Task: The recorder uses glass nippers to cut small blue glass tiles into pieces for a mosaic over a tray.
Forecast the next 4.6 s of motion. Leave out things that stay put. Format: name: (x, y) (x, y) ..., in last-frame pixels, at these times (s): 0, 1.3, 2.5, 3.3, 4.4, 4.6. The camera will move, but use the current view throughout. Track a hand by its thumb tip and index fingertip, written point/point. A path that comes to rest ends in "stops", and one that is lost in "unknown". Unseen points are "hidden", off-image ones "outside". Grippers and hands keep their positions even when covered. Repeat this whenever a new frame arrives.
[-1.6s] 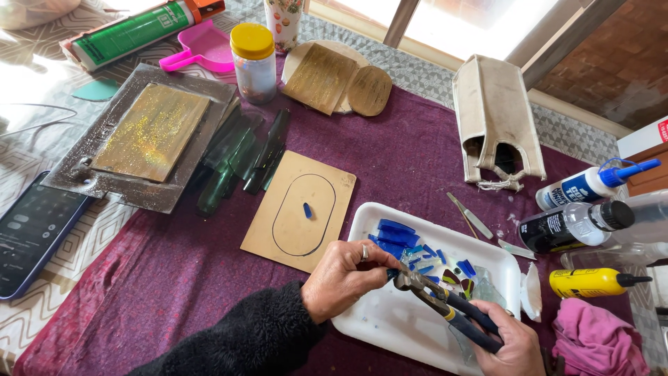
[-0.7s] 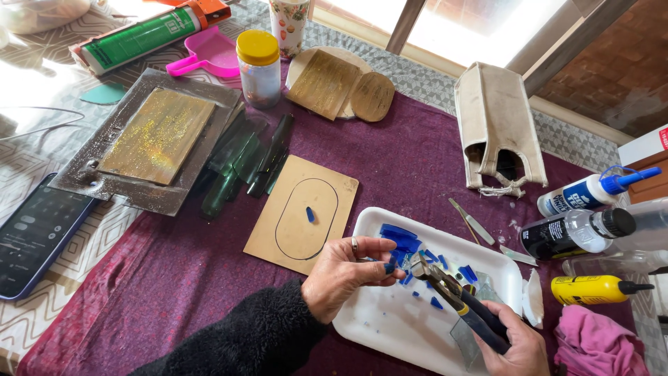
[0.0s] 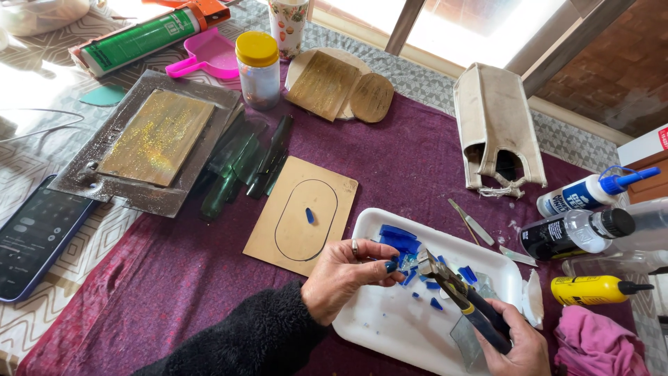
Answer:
glass nippers with black and yellow handles: (463, 294) (470, 300) (447, 305) (447, 311) (451, 304) (449, 303)
small blue glass piece: (394, 263) (402, 272) (397, 275) (397, 278) (392, 264) (391, 265)
left hand: (387, 265)/(394, 256) (395, 275)/(402, 267) (392, 279)/(391, 268) (389, 281)/(390, 270) (384, 266)/(390, 259) (386, 269)/(388, 259)
right hand: (476, 327)/(486, 302) (478, 327)/(484, 300) (465, 335)/(473, 301) stops

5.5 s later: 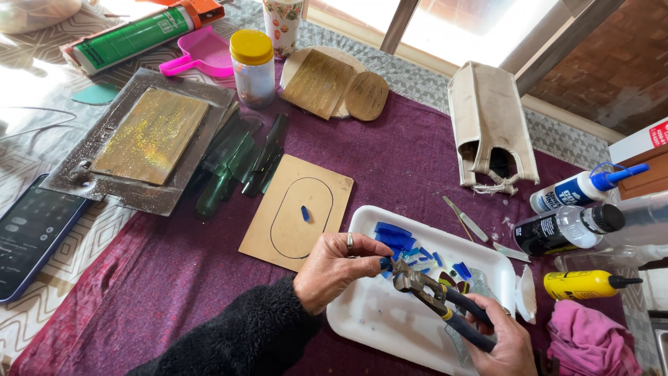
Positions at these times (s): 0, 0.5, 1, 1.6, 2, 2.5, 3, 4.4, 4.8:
left hand: (381, 264)/(389, 256) (384, 267)/(392, 259) (386, 269)/(392, 260) (385, 272)/(393, 263) (381, 264)/(386, 259) (379, 261)/(378, 257) (381, 266)/(380, 259) (382, 274)/(388, 267) (382, 277)/(388, 272)

